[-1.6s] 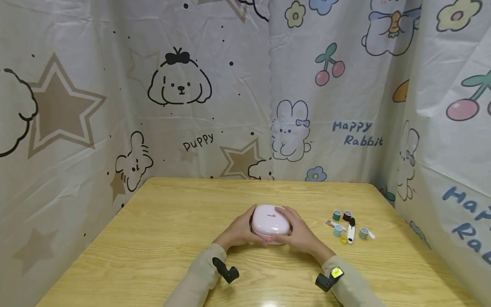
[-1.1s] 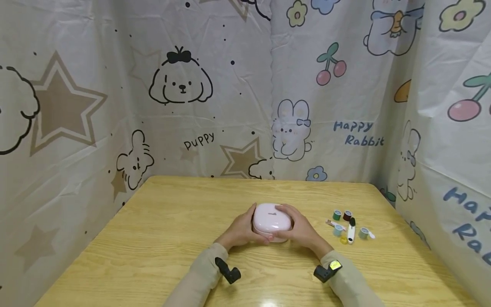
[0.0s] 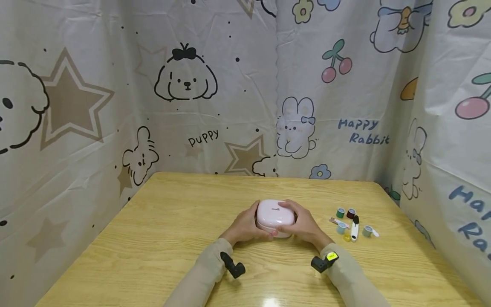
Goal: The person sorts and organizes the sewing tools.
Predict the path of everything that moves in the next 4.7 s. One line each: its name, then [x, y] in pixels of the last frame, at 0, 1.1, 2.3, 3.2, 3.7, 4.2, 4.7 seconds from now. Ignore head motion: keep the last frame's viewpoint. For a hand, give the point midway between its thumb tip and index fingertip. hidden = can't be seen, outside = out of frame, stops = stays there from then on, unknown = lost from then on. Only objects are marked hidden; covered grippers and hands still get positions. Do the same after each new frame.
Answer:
right hand: [277, 212] [276, 213] [275, 209] [278, 206] [279, 204] stops

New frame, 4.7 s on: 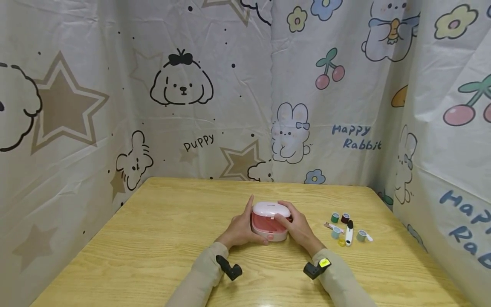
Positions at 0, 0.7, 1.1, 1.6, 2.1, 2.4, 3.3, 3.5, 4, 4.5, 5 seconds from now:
right hand: [275, 206] [277, 204] [277, 203] [277, 203] [277, 201] [278, 199] [278, 194] [278, 193] [280, 190] [282, 187] [283, 187]

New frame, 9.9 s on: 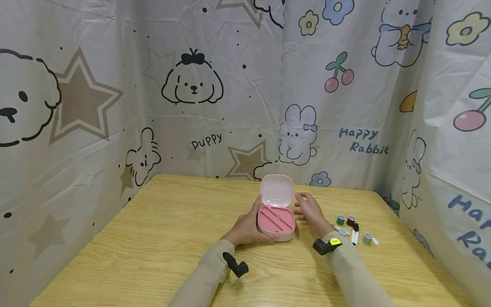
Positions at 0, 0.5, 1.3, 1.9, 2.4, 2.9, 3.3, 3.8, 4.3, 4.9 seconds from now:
right hand: [295, 192] [293, 193] [278, 198] [268, 211] stops

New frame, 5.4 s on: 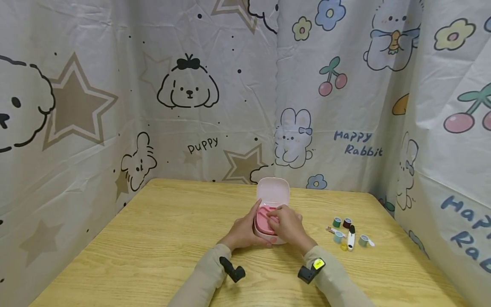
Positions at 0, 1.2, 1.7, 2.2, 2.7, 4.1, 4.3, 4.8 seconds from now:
dark pink inner tray: [270, 219] [284, 213] [287, 213] [288, 214] [291, 215] [303, 216] [304, 217] [304, 222]
right hand: [266, 216] [280, 210] [283, 210] [285, 210] [286, 211] [299, 211] [300, 214] [300, 218]

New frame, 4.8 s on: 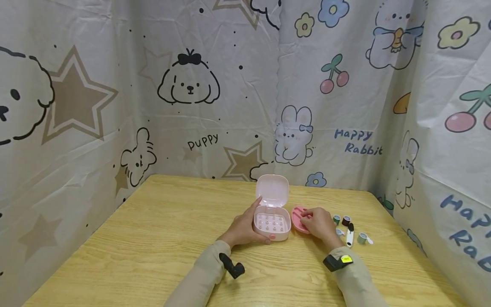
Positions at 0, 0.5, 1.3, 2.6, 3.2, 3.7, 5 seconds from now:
right hand: [299, 216] [298, 218] [298, 220] [301, 214] [315, 210] [325, 214] [330, 232]

